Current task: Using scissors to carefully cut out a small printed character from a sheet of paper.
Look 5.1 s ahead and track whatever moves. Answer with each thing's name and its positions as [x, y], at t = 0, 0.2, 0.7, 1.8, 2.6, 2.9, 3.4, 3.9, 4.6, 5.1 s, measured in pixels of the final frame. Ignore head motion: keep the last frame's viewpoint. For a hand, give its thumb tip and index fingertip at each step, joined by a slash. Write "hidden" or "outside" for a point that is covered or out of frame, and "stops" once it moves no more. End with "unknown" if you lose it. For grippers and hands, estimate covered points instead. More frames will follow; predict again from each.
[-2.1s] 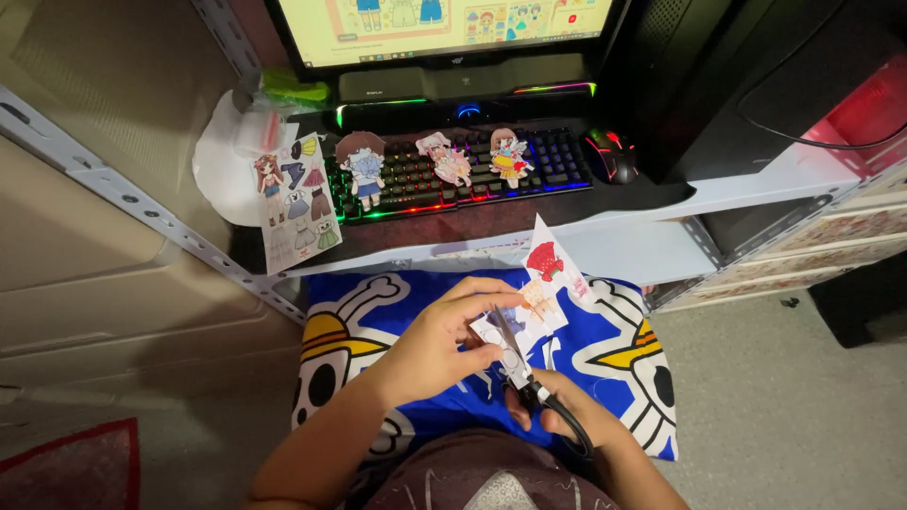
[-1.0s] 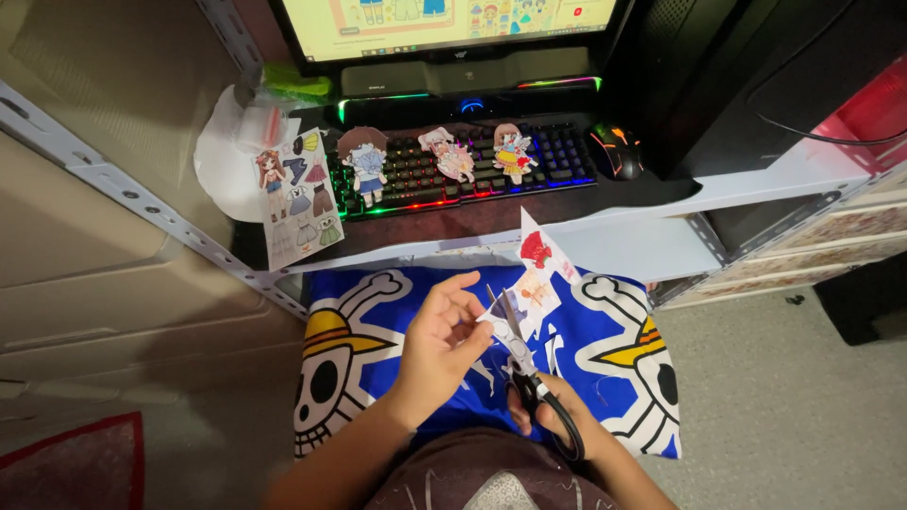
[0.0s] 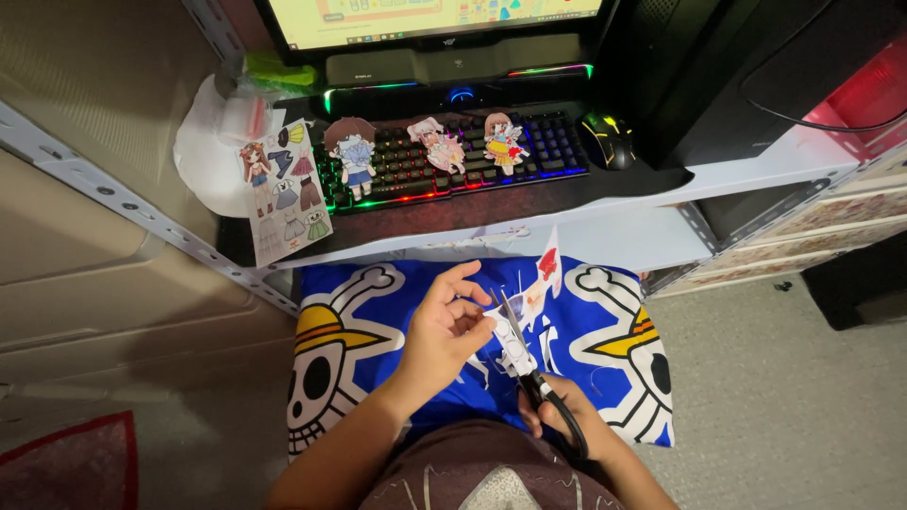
black-handled scissors: [529, 368] [528, 370] [529, 372] [512, 374] [555, 277] [540, 284] [505, 343] [501, 351] stops
small white paper cutout: [510, 341] [506, 344] [502, 348] [474, 348] [491, 334] [497, 325] [466, 274] [468, 277] stops
paper sheet with red and orange prints: [540, 286] [532, 294] [529, 299] [508, 297] stops
left hand: [495, 322]/[481, 268] [491, 321]/[476, 263] [493, 322]/[482, 264] [467, 325]/[458, 288] [472, 333]/[477, 306] [489, 337]/[493, 340] [468, 293]/[466, 270] [477, 303]/[470, 271] [479, 308]/[467, 274] [476, 309]/[460, 273]
right hand: [542, 407]/[532, 419] [542, 410]/[531, 422] [545, 413]/[542, 427] [509, 398]/[531, 416] [501, 336]/[515, 313] [499, 333]/[508, 309] [519, 400]/[486, 375] [515, 407]/[483, 378] [514, 401]/[481, 384] [514, 399]/[477, 389]

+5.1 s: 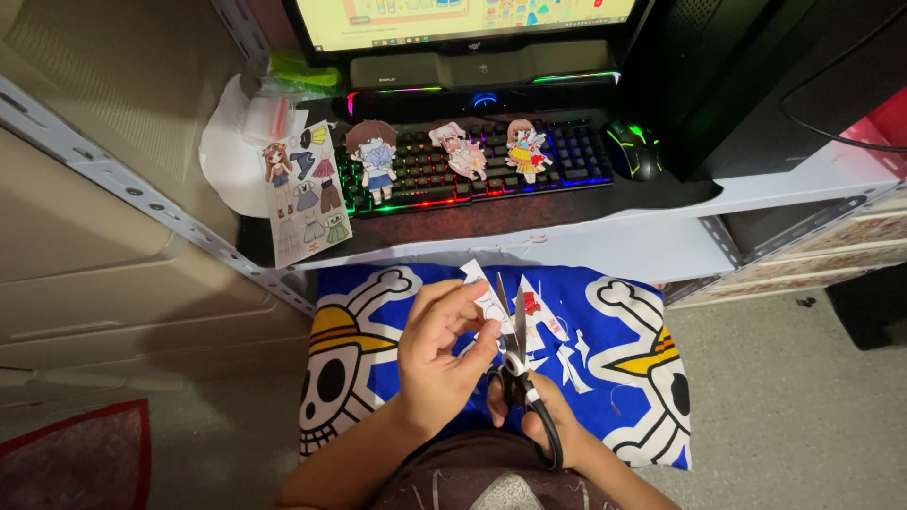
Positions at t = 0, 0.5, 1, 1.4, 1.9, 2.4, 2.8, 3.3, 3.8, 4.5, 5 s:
small white paper cutout: [486, 296] [490, 296] [490, 297] [497, 302] [497, 303] [502, 308] [503, 308] [503, 306] [502, 305] [512, 311] [516, 322]
left hand: [496, 324]/[482, 287] [494, 324]/[484, 290] [494, 324]/[484, 288] [499, 329]/[492, 292] [499, 329]/[494, 295] [498, 332]/[502, 299] [502, 333]/[500, 297] [504, 332]/[495, 296] [503, 330]/[496, 295] [504, 337]/[500, 303] [510, 340]/[506, 307]

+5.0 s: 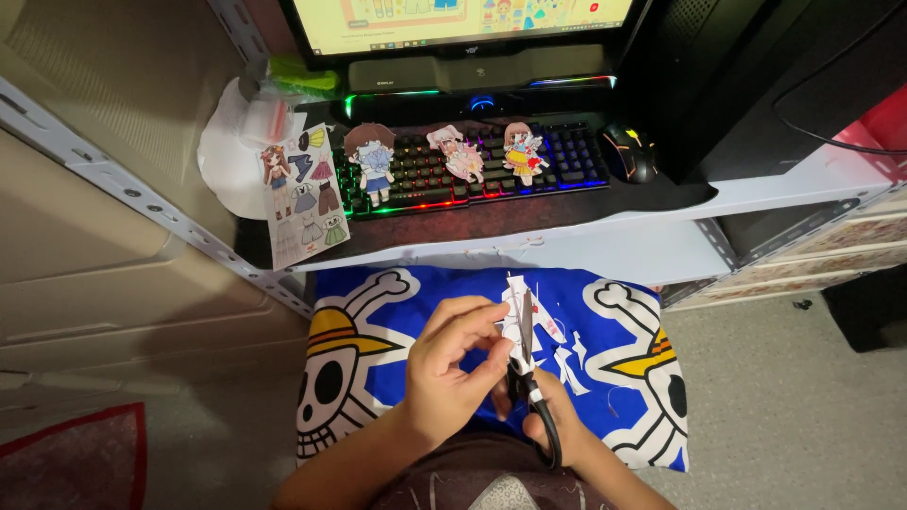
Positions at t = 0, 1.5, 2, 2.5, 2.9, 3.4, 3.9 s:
small white paper cutout: [514, 323] [508, 342] stops
left hand: [509, 341]/[504, 308] [500, 330]/[497, 310] [499, 335]/[482, 307] [499, 336]/[483, 309] [503, 339]/[487, 313] stops

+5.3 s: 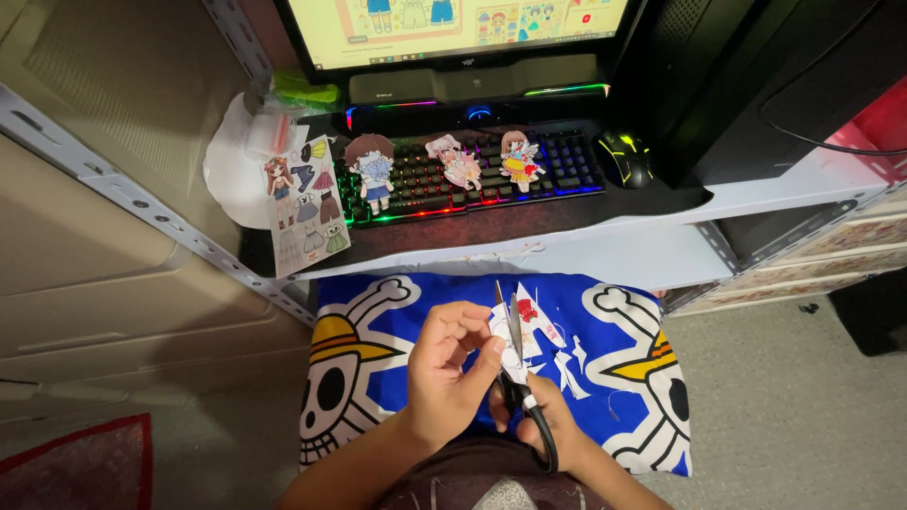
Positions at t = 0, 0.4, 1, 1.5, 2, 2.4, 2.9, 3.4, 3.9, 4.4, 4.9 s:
black-handled scissors: [519, 380] [519, 380] [522, 372] [525, 372] [520, 376] [519, 377] [519, 378] [518, 378] [517, 376] [520, 377] [530, 402]
small white paper cutout: [506, 343] [505, 344] [512, 350] [516, 352] [513, 356] [508, 360] [508, 363] [514, 363] [515, 362] [514, 361] [528, 385]
left hand: [498, 344]/[487, 318] [496, 342]/[489, 316] [504, 347]/[501, 321] [509, 348]/[504, 322] [503, 335]/[496, 348] [499, 336]/[493, 347] [502, 338]/[495, 352] [505, 337]/[495, 351] [503, 334]/[495, 348] [506, 336]/[497, 348] [524, 362]/[517, 366]

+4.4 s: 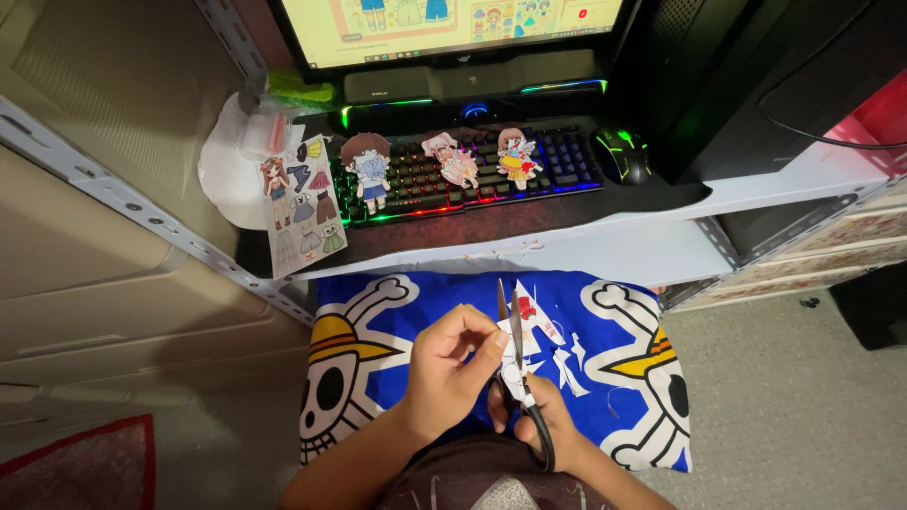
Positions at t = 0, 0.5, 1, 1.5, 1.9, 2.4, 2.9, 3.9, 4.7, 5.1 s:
black-handled scissors: [517, 377] [528, 402] [581, 366] [615, 321] [580, 330] [517, 371] [516, 372] [515, 379] [521, 390] [520, 388]
small white paper cutout: [512, 361] [525, 384] [505, 406] [503, 358] [481, 337] [472, 330] [474, 339] [473, 325] [492, 323] [494, 323]
left hand: [503, 336]/[494, 347] [521, 361]/[514, 366] [518, 385]/[522, 379] [518, 393]/[524, 333] [501, 340]/[498, 349] [488, 332]/[493, 334] [492, 339]/[490, 345] [488, 339]/[489, 330] [499, 342]/[490, 347] [500, 340]/[494, 344]
right hand: [525, 427]/[497, 408] [524, 443]/[499, 420] [547, 414]/[532, 392] [529, 344]/[545, 337] [516, 364]/[518, 357] [515, 430]/[491, 400] [516, 428]/[492, 405] [519, 432]/[491, 411] [528, 451]/[504, 424] [525, 449]/[501, 420]

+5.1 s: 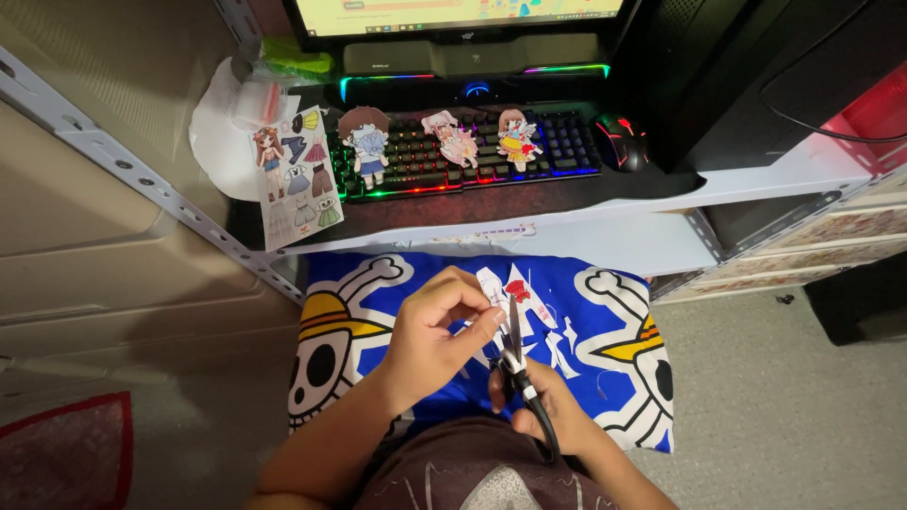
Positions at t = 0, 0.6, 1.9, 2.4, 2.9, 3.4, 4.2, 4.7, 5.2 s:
left hand: [498, 313]/[492, 317] [495, 319]/[485, 285] [498, 329]/[505, 307] [497, 331]/[504, 308] [497, 333]/[510, 307] [499, 335]/[511, 306] [477, 308]/[476, 301] [495, 319]/[484, 301] [494, 318]/[477, 301]
right hand: [519, 420]/[494, 394] [517, 423]/[495, 400] [526, 417]/[497, 407] [527, 417]/[506, 414] [529, 417]/[501, 411] [529, 415]/[507, 413] [531, 407]/[511, 396] [554, 409]/[498, 407] [547, 406]/[499, 405]

